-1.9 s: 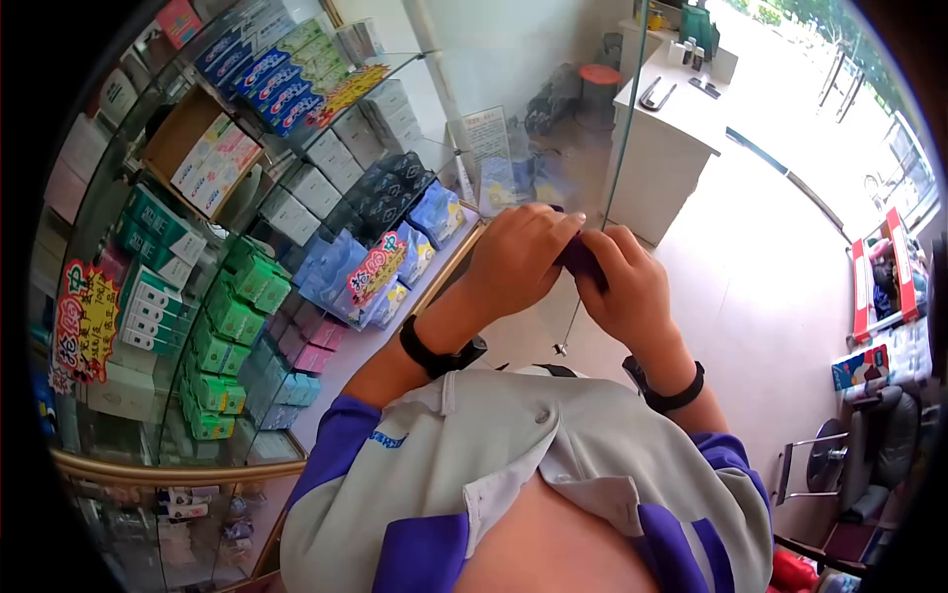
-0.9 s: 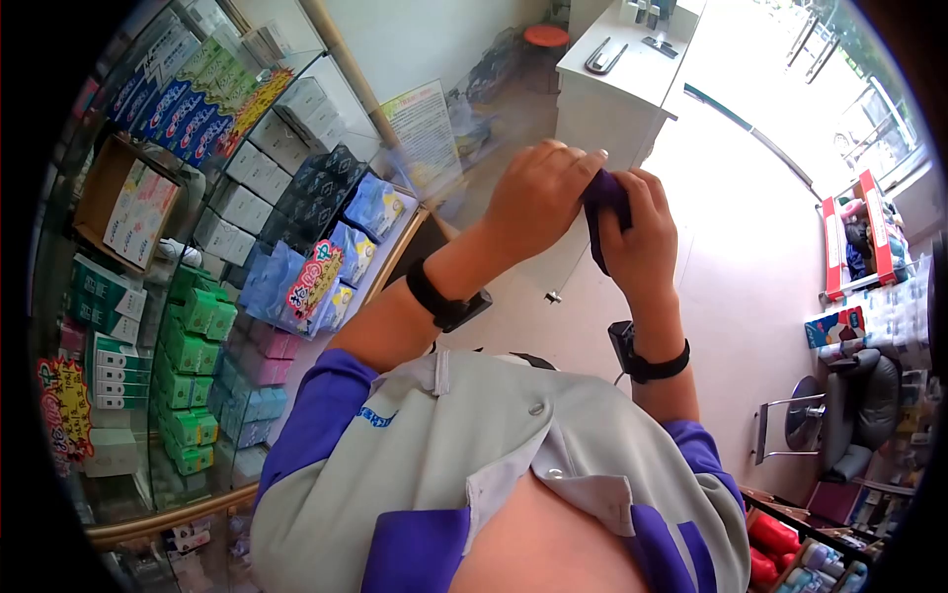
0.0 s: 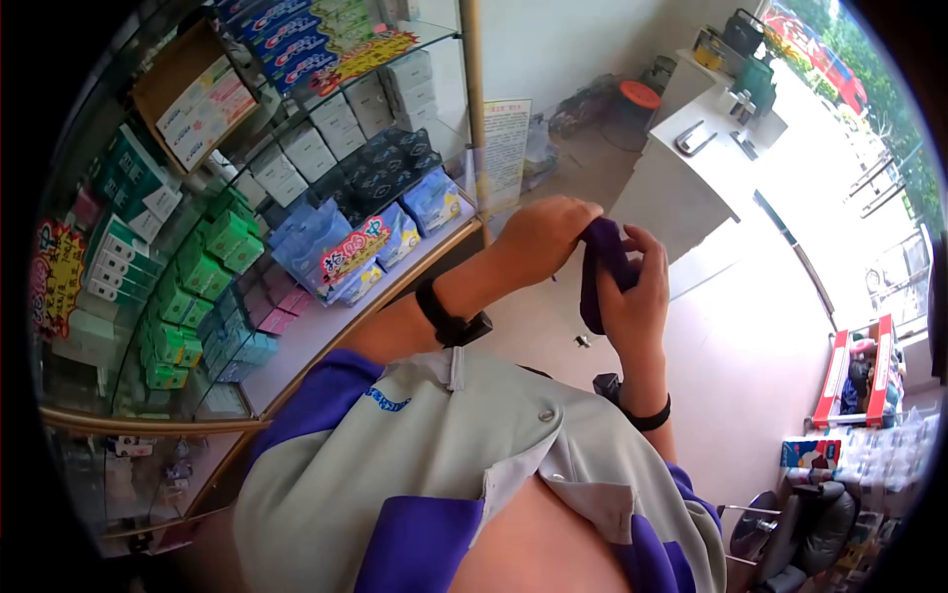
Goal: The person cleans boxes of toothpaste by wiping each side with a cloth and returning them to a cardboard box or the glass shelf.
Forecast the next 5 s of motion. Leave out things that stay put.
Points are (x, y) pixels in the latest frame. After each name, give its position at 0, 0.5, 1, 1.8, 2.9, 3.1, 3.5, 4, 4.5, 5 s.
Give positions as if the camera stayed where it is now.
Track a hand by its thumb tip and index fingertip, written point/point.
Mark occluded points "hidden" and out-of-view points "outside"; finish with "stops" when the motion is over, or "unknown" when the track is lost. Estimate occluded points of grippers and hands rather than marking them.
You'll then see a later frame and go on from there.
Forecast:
purple cloth: (603, 264) (314, 121) (225, 160) (231, 155) (226, 127) (217, 121) (227, 144) (193, 175) (165, 205) (177, 191)
white and green Crest toothpaste box: (193, 98) (193, 98) (193, 98) (193, 98) (201, 87) (193, 84) (213, 138) (210, 184) (235, 139) (228, 151)
left hand: (576, 228)/(593, 209) (288, 134)/(286, 97) (226, 173)/(213, 150) (202, 134)/(189, 122) (195, 110)/(181, 92) (188, 112)/(172, 94) (212, 167)/(191, 154) (210, 187)/(199, 166) (199, 203)/(189, 188) (204, 207)/(187, 189)
right hand: (606, 261)/(625, 229) (339, 124)/(322, 93) (237, 157)/(227, 146) (238, 124)/(224, 113) (215, 84)/(202, 61) (212, 78)/(200, 58) (233, 121)/(213, 110) (197, 163)/(181, 147) (176, 201)/(161, 195) (196, 204)/(177, 193)

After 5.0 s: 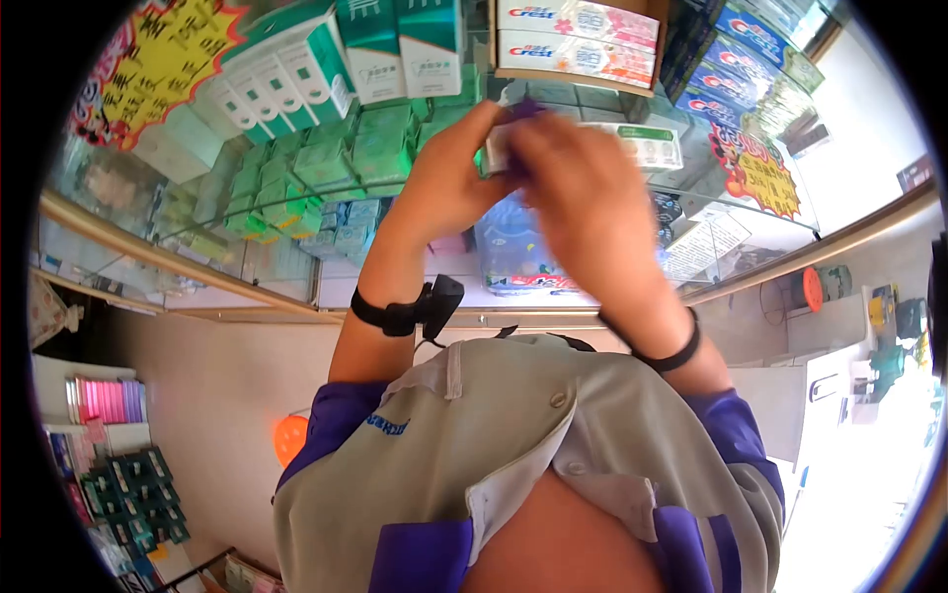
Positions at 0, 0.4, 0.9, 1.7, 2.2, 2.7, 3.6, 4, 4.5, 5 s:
purple cloth: (521, 126) (644, 177) (556, 133) (610, 145) (636, 157) (573, 146) (629, 162) (558, 208) (636, 175) (612, 189)
white and green Crest toothpaste box: (622, 145) (575, 152) (535, 138) (551, 144) (548, 127) (529, 131) (591, 105) (592, 114) (560, 112) (532, 123)
left hand: (524, 173)/(515, 118) (525, 183)/(515, 131) (515, 175)/(494, 86) (524, 183)/(513, 116) (520, 163)/(496, 110) (477, 105)/(491, 99) (545, 87)/(578, 98) (551, 113)/(577, 130) (489, 146)/(503, 84) (448, 172)/(439, 112)
right hand: (537, 181)/(525, 134) (653, 183)/(655, 142) (581, 162)/(553, 123) (607, 149)/(613, 110) (643, 132)/(658, 100) (588, 181)/(575, 132) (631, 156)/(661, 123) (578, 236)/(558, 205) (652, 124)/(654, 108) (612, 135)/(622, 125)

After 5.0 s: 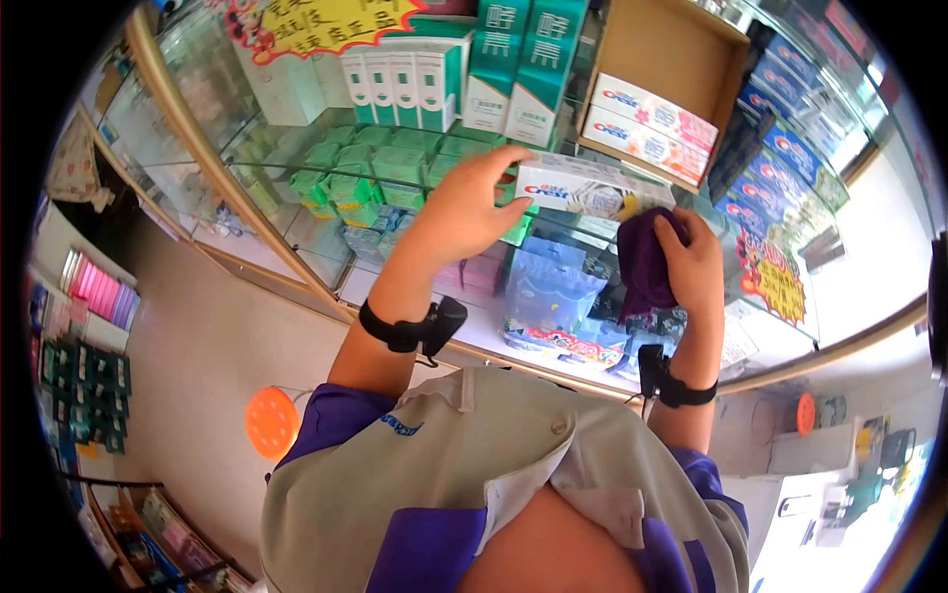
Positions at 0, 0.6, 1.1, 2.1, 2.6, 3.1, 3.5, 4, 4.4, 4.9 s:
purple cloth: (646, 259) (551, 219) (651, 199) (670, 174) (675, 247) (699, 282) (693, 250) (662, 240) (601, 228) (586, 218)
white and green Crest toothpaste box: (595, 190) (489, 145) (497, 148) stops
white and pink Crest toothpaste box: (655, 113) (655, 113) (655, 113) (663, 109) (669, 185) (677, 211) (629, 225) (616, 239) (675, 249) (664, 248)
left hand: (524, 204)/(532, 155) (433, 144)/(425, 118) (626, 145)/(625, 104) (627, 97)/(613, 83) (633, 170)/(616, 150) (633, 207)/(619, 157) (635, 252)/(628, 211) (593, 256)/(595, 219) (590, 241)/(598, 197) (575, 235)/(598, 193)
right hand: (657, 215)/(667, 210) (556, 175)/(567, 159) (689, 159)/(700, 154) (697, 140)/(705, 138) (714, 228)/(718, 222) (741, 271)/(742, 262) (710, 235)/(726, 210) (666, 258)/(672, 229) (612, 261)/(598, 233) (586, 253)/(577, 232)

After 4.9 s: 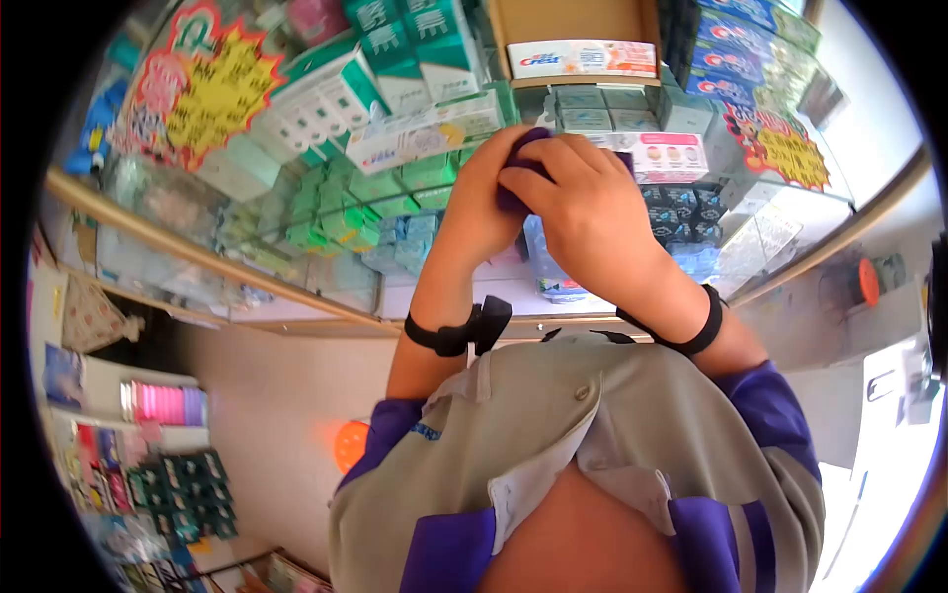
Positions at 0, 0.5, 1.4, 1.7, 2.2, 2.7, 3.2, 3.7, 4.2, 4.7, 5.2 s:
purple cloth: (523, 163) (722, 174) (740, 179) (757, 158) (684, 223) (708, 204) (718, 208) (705, 201) (710, 190) (700, 166) (641, 85)
white and pink Crest toothpaste box: (637, 156) (627, 157) (650, 148) (599, 102) (588, 125) (620, 114) (641, 72) (607, 126) (604, 127) (618, 67) (578, 9)
left hand: (534, 181)/(534, 130) (560, 166)/(557, 113) (649, 186)/(647, 116) (659, 106)/(610, 63) (546, 47)/(600, 54) (567, 54)/(610, 54) (651, 89)/(621, 43) (548, 137)/(521, 98) (536, 154)/(502, 121) (570, 110)/(533, 66) (547, 38)/(499, 10)
right hand: (541, 197)/(519, 181) (729, 162)/(727, 132) (747, 190)/(754, 146) (763, 143)/(771, 106) (679, 197)/(679, 167) (705, 210)/(721, 173) (724, 175)/(738, 128) (707, 165)/(710, 133) (690, 154)/(709, 148) (685, 109)/(704, 66) (627, 30)/(655, 0)

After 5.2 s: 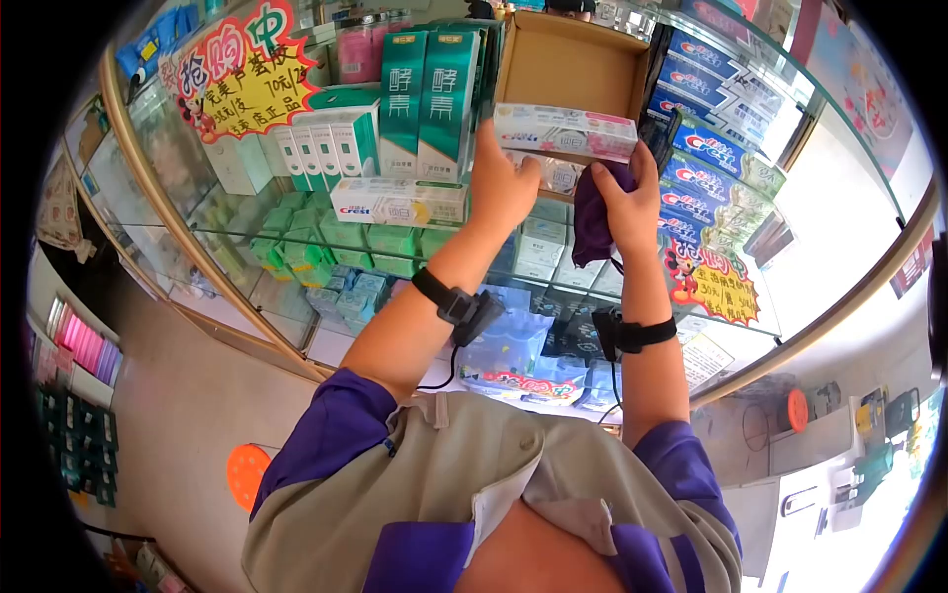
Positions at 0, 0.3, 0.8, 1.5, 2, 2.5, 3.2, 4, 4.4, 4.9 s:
purple cloth: (595, 212) (594, 216) (597, 218) (516, 275) (465, 273) (596, 251) (605, 179) (599, 203) (617, 231) (763, 228)
white and green Crest toothpaste box: (398, 202) (398, 202) (398, 202) (398, 202) (397, 204) (559, 143) (569, 107) (567, 111) stops
left hand: (529, 153)/(501, 115) (534, 157)/(503, 116) (545, 187)/(534, 152) (384, 220)/(377, 197) (369, 214)/(335, 185) (518, 177)/(475, 110) (543, 110)/(531, 79) (566, 171)/(556, 132) (594, 234)/(590, 182) (688, 148)/(667, 123)
right hand: (598, 161)/(635, 137) (589, 173)/(638, 148) (595, 181)/(626, 157) (494, 237)/(506, 211) (440, 235)/(466, 200) (606, 196)/(632, 170) (608, 127)/(630, 117) (585, 141)/(615, 121) (619, 186)/(644, 170) (780, 183)/(801, 192)

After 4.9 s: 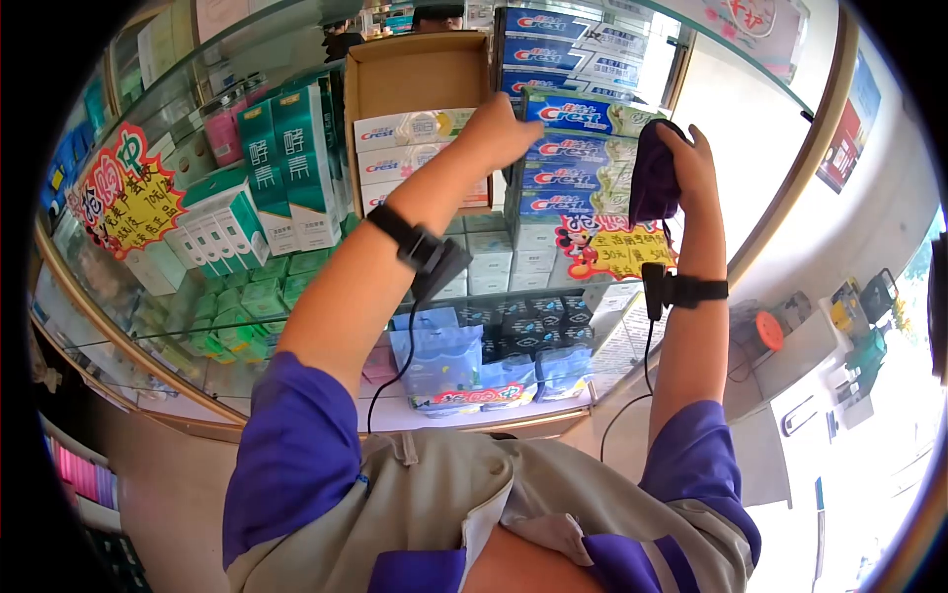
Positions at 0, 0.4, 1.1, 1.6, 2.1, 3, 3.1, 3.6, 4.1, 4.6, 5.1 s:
purple cloth: (653, 173) (648, 171) (480, 300) (409, 283) (355, 302) (342, 284) (320, 294) (378, 268) (511, 272) (512, 279) (468, 247)
blue and green Crest toothpaste box: (590, 114) (587, 111) (386, 269) (378, 281) (423, 270) (404, 287) (432, 276) (378, 287) (413, 282) (417, 288) (341, 252)
left hand: (542, 122)/(518, 105) (543, 130)/(521, 108) (359, 298)/(336, 270) (365, 302)/(346, 275) (361, 302)/(351, 268) (366, 310)/(336, 247) (355, 307)/(330, 244) (361, 316)/(355, 271) (364, 316)/(356, 270) (373, 310)/(358, 263) (308, 286)/(275, 255)
right hand: (656, 122)/(687, 123) (649, 124)/(655, 117) (473, 249)/(488, 221) (411, 276)/(404, 250) (373, 311)/(351, 276) (350, 295)/(338, 259) (324, 304)/(320, 278) (377, 278)/(375, 253) (505, 247)/(520, 239) (495, 270)/(524, 244) (469, 257)/(469, 232)

